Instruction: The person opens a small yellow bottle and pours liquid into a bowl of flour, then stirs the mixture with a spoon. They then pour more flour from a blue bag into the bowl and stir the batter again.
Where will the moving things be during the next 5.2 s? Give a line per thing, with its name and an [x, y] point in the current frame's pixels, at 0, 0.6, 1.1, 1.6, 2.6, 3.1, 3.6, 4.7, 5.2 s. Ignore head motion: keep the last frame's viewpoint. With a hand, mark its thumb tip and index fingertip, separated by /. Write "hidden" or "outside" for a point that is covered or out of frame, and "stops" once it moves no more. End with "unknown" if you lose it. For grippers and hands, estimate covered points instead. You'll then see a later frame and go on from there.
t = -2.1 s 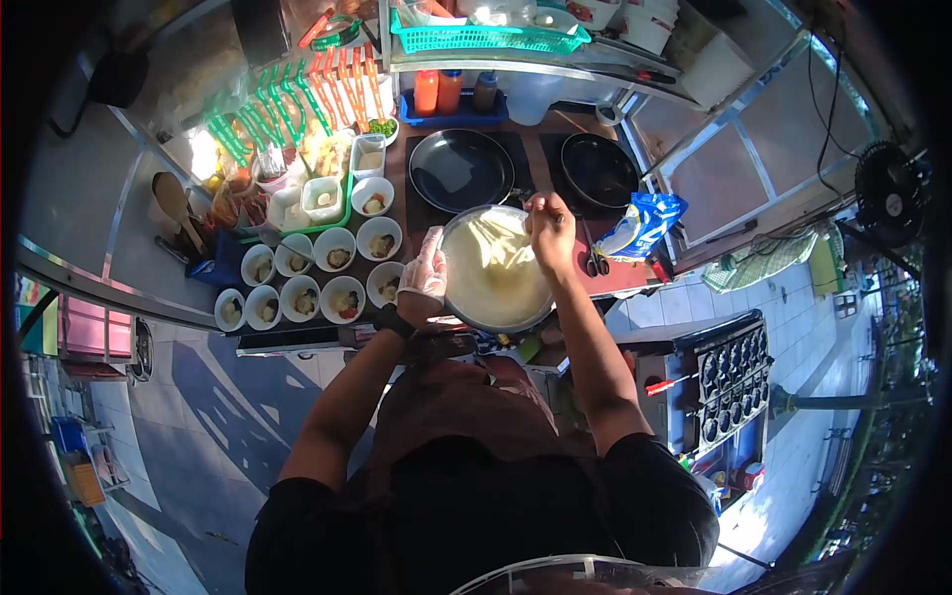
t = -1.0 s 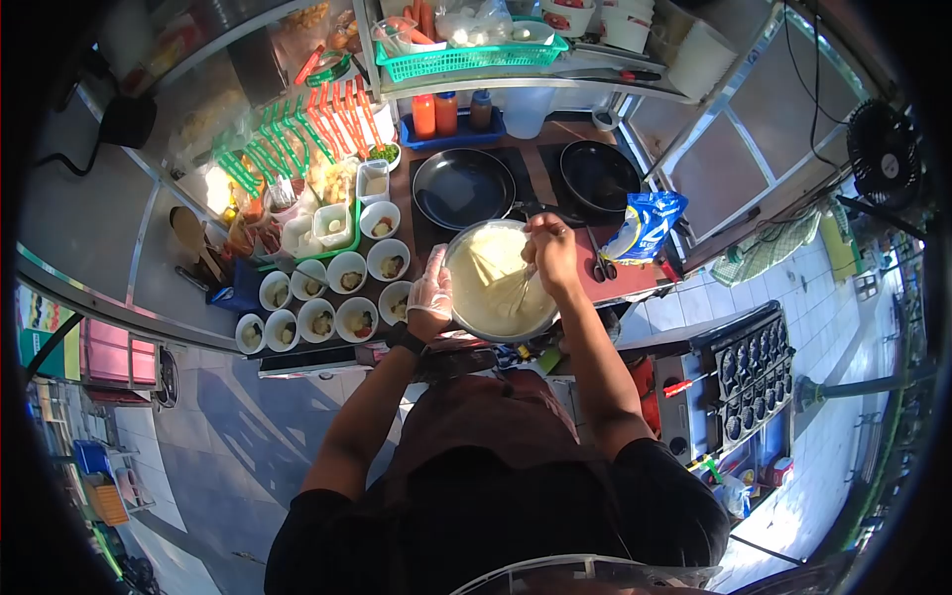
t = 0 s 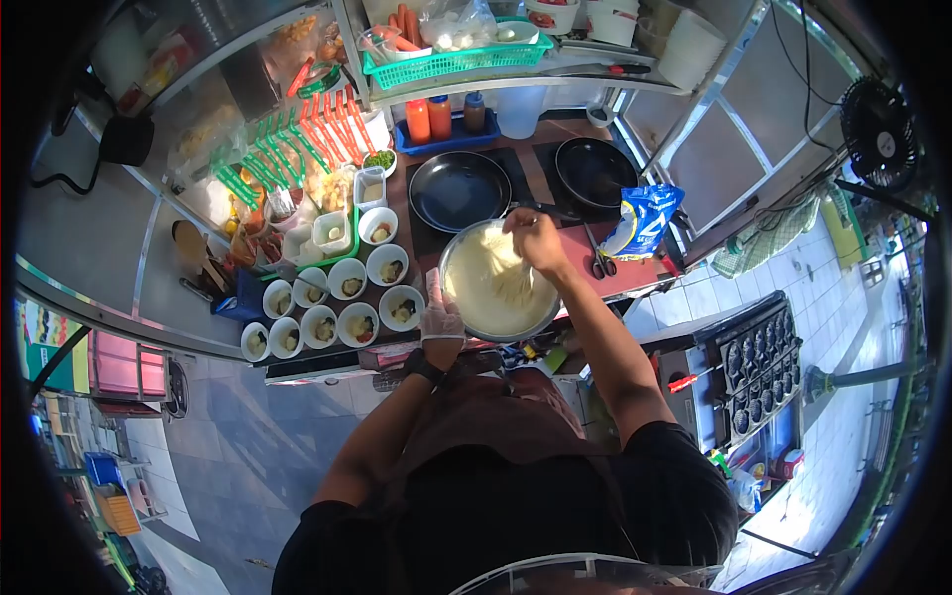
metal whisk: [525, 271] [525, 251] [525, 249] [516, 260] [529, 274] [534, 268] [529, 266] [494, 265] [512, 258]
right hand: [511, 221]/[506, 231] [515, 198]/[508, 204] [535, 210]/[526, 207] [523, 210]/[518, 220] [525, 220]/[515, 220] [526, 211]/[521, 221] [525, 220]/[518, 216] [499, 230]/[495, 240] [518, 218]/[512, 226]

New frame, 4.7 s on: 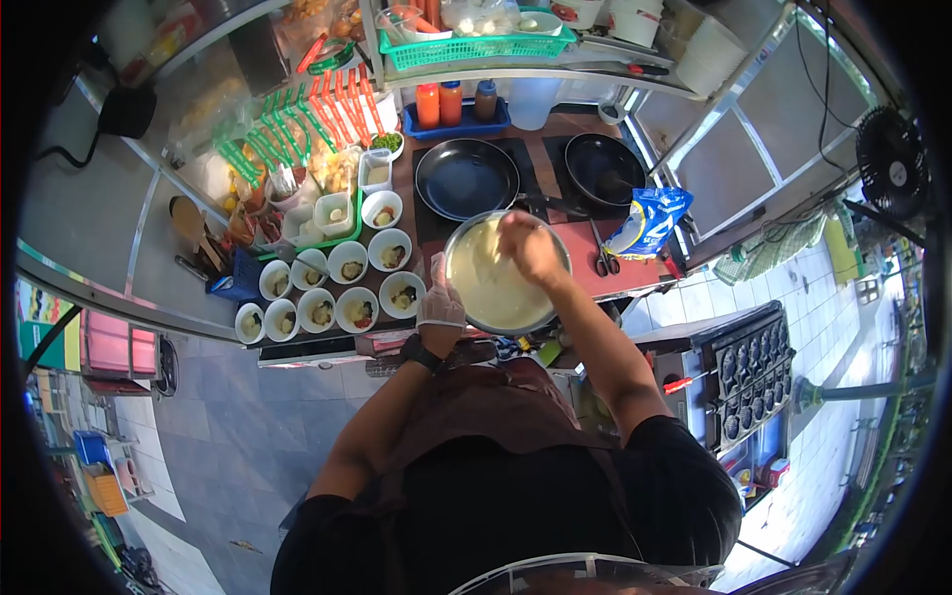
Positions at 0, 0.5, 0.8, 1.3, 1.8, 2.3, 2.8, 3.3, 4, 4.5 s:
metal whisk: [500, 256] [520, 251] [552, 260] [544, 270] stops
blue flour bag: [650, 223] [650, 223] [650, 223] [656, 222] [702, 250] [607, 219] [541, 245] [519, 209] [531, 194] [528, 226]
left hand: [450, 286]/[441, 261] [452, 281]/[441, 253] [484, 240]/[471, 214] [662, 196]/[660, 183] [758, 221]/[769, 222] [628, 220]/[646, 200] [462, 278]/[459, 268] [448, 253]/[437, 252] [472, 235]/[461, 233] [461, 265]/[453, 255]
right hand: [508, 221]/[504, 231] [528, 210]/[521, 218] [559, 239]/[575, 226] [620, 288]/[627, 287] [678, 290]/[626, 284] [655, 251]/[614, 223] [610, 272]/[624, 232] [570, 241]/[590, 194] [585, 208]/[606, 178] [578, 241]/[597, 222]

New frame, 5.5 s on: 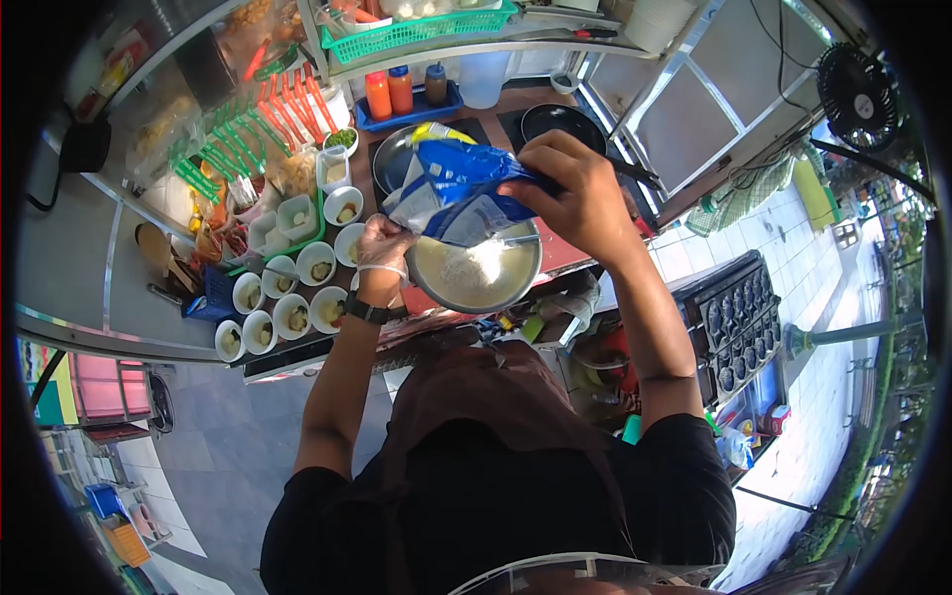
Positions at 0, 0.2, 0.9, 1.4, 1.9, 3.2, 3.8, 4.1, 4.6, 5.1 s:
blue flour bag: [461, 189] [462, 183] [477, 178] [524, 192] [479, 183] [532, 202] [540, 203] [528, 198] [495, 194] [496, 186]
left hand: [416, 234]/[398, 226] [417, 233]/[399, 229] [417, 235]/[399, 231] [437, 218]/[414, 211] [425, 242]/[401, 213] [430, 222]/[410, 186] [466, 231]/[455, 192] [464, 233]/[449, 191] [445, 238]/[428, 207] [438, 244]/[426, 210]
right hand: [507, 194]/[522, 162] [511, 186]/[531, 155] [567, 176]/[575, 163] [610, 206]/[612, 197] [577, 166]/[585, 143] [534, 229]/[548, 203] [538, 232]/[546, 209] [529, 230]/[536, 208] [581, 176]/[591, 143] [574, 105]/[584, 105]

